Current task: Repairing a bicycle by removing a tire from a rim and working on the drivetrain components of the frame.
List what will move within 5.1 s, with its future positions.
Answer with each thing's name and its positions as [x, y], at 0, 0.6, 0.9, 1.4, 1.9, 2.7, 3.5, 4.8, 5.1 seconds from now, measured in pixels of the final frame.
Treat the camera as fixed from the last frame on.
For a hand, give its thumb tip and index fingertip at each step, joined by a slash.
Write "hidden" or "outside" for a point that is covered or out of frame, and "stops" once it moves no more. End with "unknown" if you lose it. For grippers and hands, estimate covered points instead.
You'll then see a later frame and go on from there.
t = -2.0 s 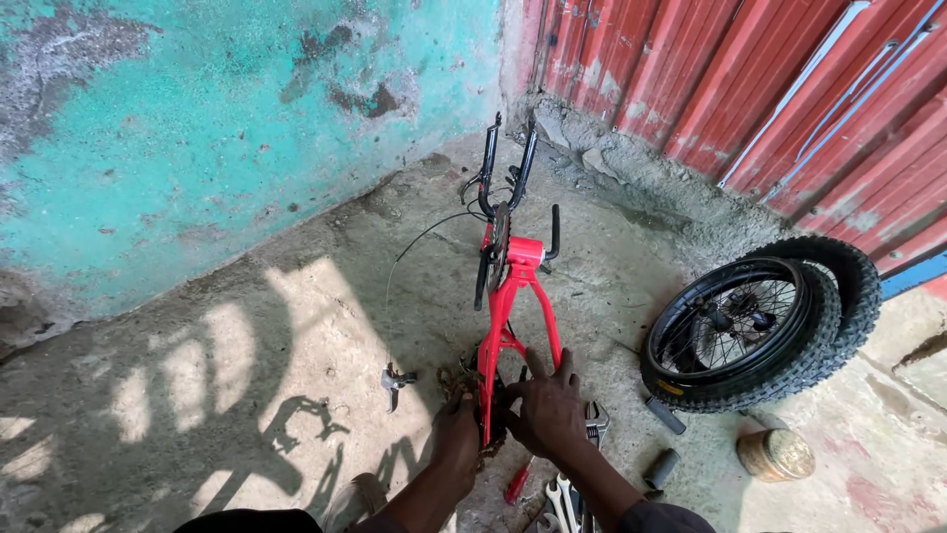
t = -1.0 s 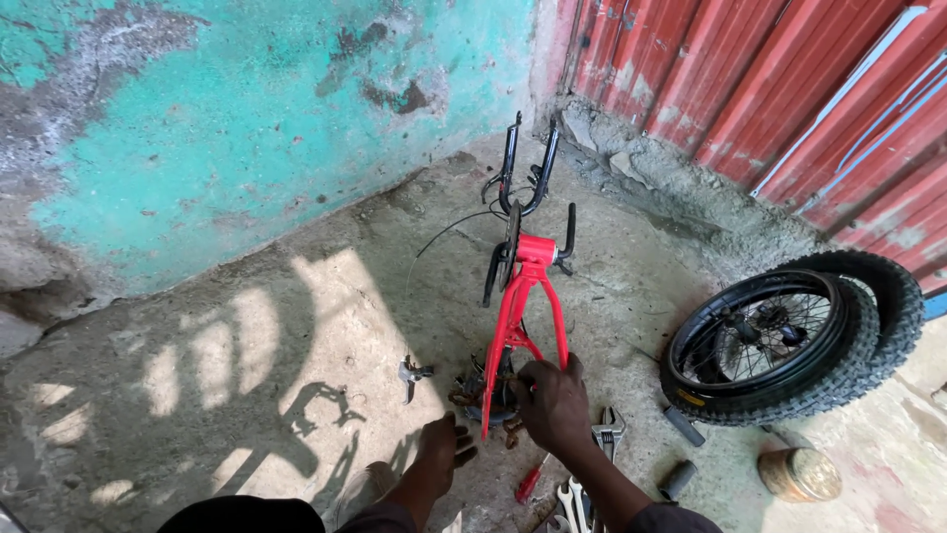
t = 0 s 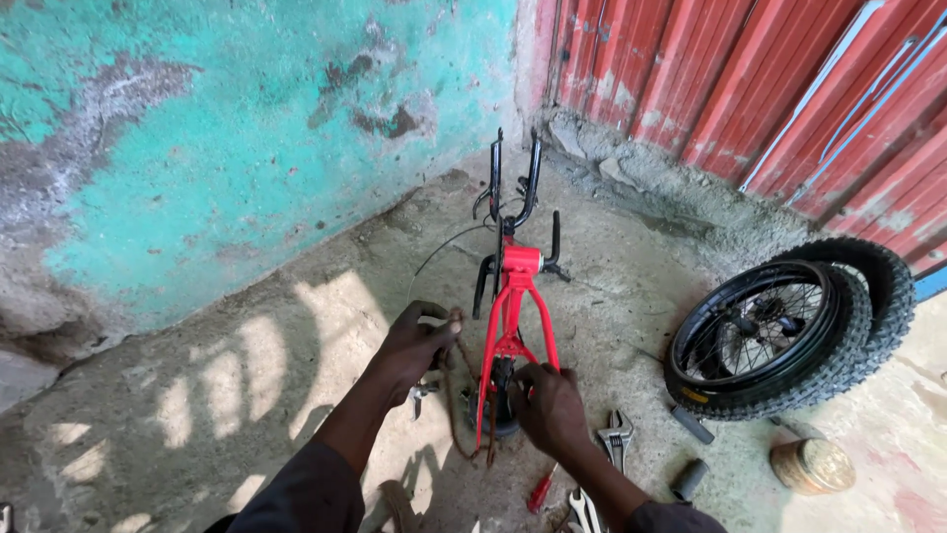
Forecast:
rusty bicycle chain: [457, 382] [482, 380] [474, 361] [479, 365] [453, 382] [482, 404] [507, 400] [506, 432] [518, 399]
left hand: [457, 329]/[452, 325] [480, 366]/[488, 343] [453, 347]/[467, 334] [467, 337]/[474, 328] [434, 322]/[435, 328] [459, 388]/[451, 383] [491, 395]/[491, 380] [490, 399]/[504, 395] [481, 388]/[490, 380]
right hand: [517, 392]/[519, 382] [522, 397]/[520, 380] [508, 401]/[518, 378] [509, 389]/[509, 402] [496, 406]/[498, 409] [501, 378]/[496, 382] [530, 373]/[524, 384] [551, 373]/[550, 392] [544, 382]/[546, 394]

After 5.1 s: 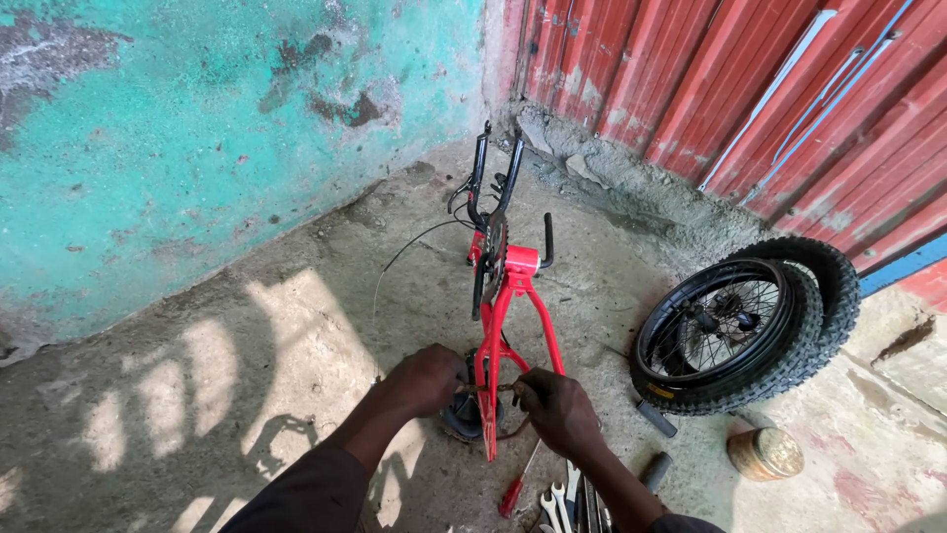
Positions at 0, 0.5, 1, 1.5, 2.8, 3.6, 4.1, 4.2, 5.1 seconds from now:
rusty bicycle chain: [490, 404] [447, 391] [439, 365] [407, 325] [410, 338] [452, 368] [451, 380] [452, 371] [427, 339]
left hand: [451, 395]/[460, 385] [399, 351]/[411, 348] [401, 331]/[386, 320] [343, 265]/[338, 264] [365, 285]/[352, 256] [442, 322]/[446, 325] [444, 362]/[433, 371] [441, 353]/[426, 354] [387, 266]/[391, 271]
right hand: [518, 386]/[518, 398] [511, 405]/[512, 409] [507, 416]/[514, 413] [506, 410]/[515, 412] [502, 404]/[511, 410] [536, 368]/[537, 366] [535, 369]/[536, 370] stops

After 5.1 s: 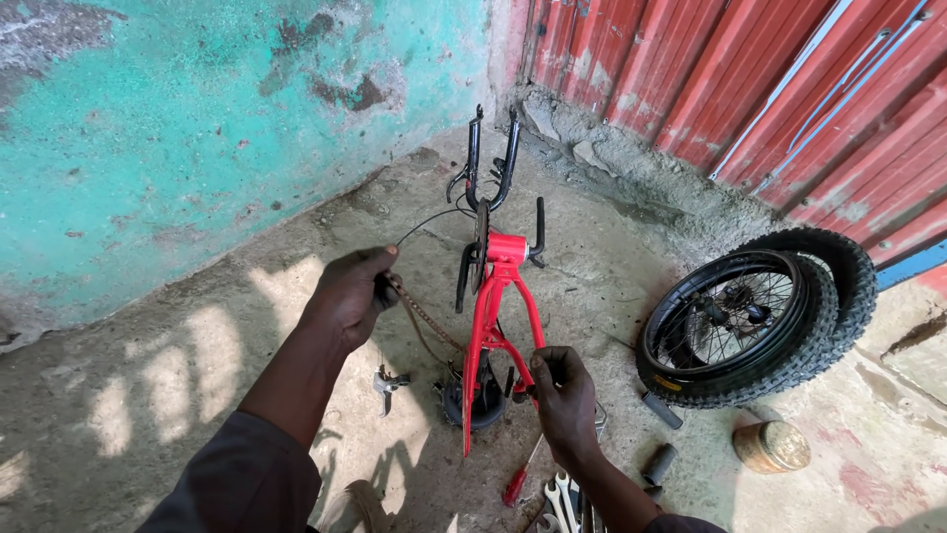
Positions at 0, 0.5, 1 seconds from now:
rusty bicycle chain: [428, 326] [448, 326] [424, 368]
left hand: [387, 250]/[392, 256] [419, 276]/[428, 278] [394, 374]/[388, 347]

